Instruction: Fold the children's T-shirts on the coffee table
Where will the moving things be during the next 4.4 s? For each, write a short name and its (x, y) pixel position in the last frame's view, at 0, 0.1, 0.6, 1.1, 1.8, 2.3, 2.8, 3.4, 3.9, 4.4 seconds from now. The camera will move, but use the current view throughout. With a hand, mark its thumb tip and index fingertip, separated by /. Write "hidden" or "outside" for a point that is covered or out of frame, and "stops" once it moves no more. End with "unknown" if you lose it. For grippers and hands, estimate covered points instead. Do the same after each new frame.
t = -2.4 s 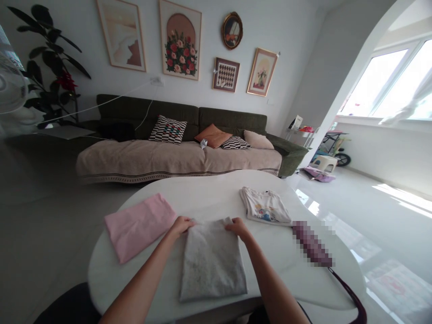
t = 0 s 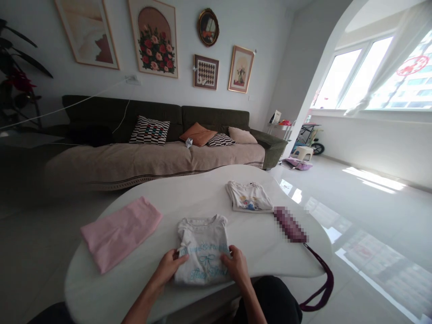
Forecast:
light grey T-shirt with blue lettering: (203, 251) (208, 251) (252, 191) (249, 193) (247, 198) stops
pink T-shirt: (121, 232) (121, 232) (121, 232) (122, 232) (184, 255) (185, 265) (173, 263) (201, 296) (254, 295) (192, 196)
left hand: (189, 254)/(188, 251) (194, 254)/(195, 247) (238, 195)/(233, 185) (164, 217)/(159, 213) (173, 246)/(178, 233) (194, 253)/(198, 258) (205, 268)/(216, 258) (165, 275)/(162, 292) (65, 252)/(84, 228) unknown
right hand: (226, 255)/(226, 252) (232, 252)/(230, 249) (267, 196)/(267, 191) (248, 212)/(249, 205) (212, 244)/(211, 237) (218, 278)/(217, 282) (211, 292)/(208, 254) (274, 262)/(259, 240) unknown

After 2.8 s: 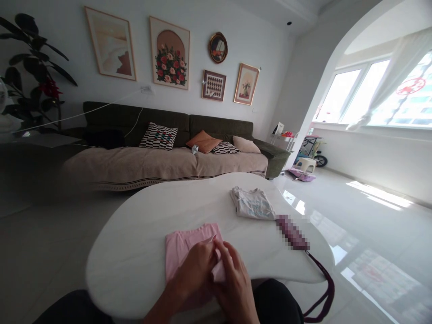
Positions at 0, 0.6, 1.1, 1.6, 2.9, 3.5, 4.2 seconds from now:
pink T-shirt: (189, 254) (216, 279) (262, 278) (214, 193) (181, 237) (179, 239) (182, 237)
left hand: (218, 258)/(226, 251) (184, 262)/(181, 276) (131, 224)/(137, 210) unknown
right hand: (222, 281)/(220, 248) (278, 252)/(265, 234) unknown

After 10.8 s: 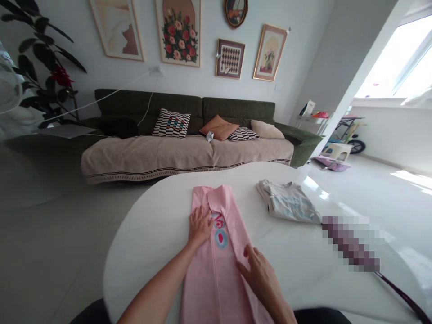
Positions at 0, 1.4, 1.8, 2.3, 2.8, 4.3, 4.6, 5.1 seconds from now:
pink T-shirt: (217, 257) (218, 236) (218, 236) (218, 237) (221, 246) (228, 277) (228, 269) (240, 224)
left hand: (212, 220)/(210, 211) (223, 187)/(220, 189) (221, 187)/(220, 187) (234, 202)/(231, 194) (235, 209)/(230, 197) (206, 238)/(210, 236) (205, 228)/(207, 226) (209, 202)/(210, 196)
right hand: (240, 261)/(241, 255) (239, 268)/(236, 248) (240, 271)/(238, 249) (230, 279)/(231, 259) unknown

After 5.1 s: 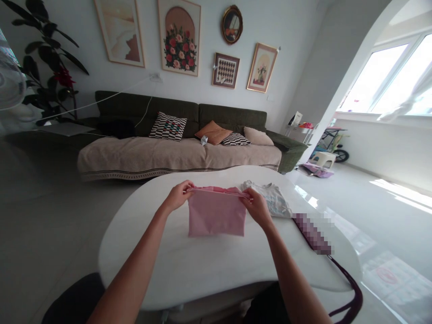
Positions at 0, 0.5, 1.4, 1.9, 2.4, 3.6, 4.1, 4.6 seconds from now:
pink T-shirt: (217, 212) (213, 240) (217, 242) (208, 244) (208, 249) (266, 199) (262, 200) (232, 191)
left hand: (193, 193)/(194, 190) (184, 225)/(189, 214) (173, 242)/(184, 229) (199, 236)/(199, 224) (190, 242)/(188, 237) unknown
right hand: (244, 200)/(242, 199) (230, 271)/(225, 268) (225, 297)/(219, 295) (227, 263)/(232, 242) (236, 236)/(234, 237) (282, 203)/(284, 207) (272, 201)/(275, 204) (233, 186)/(236, 177)

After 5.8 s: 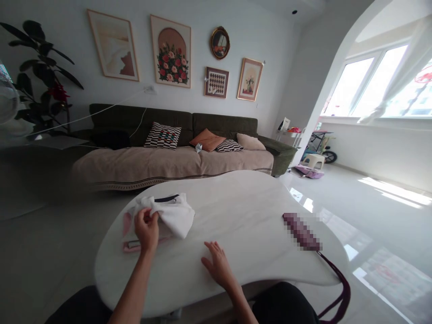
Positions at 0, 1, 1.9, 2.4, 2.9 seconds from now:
white T-shirt with navy stripes: hidden (232, 218) (223, 230) (251, 186) (220, 221)
right hand: (206, 257)/(206, 241) (253, 205)/(244, 207) (251, 256)/(246, 250) (290, 180)/(291, 176) (233, 259)/(227, 251)

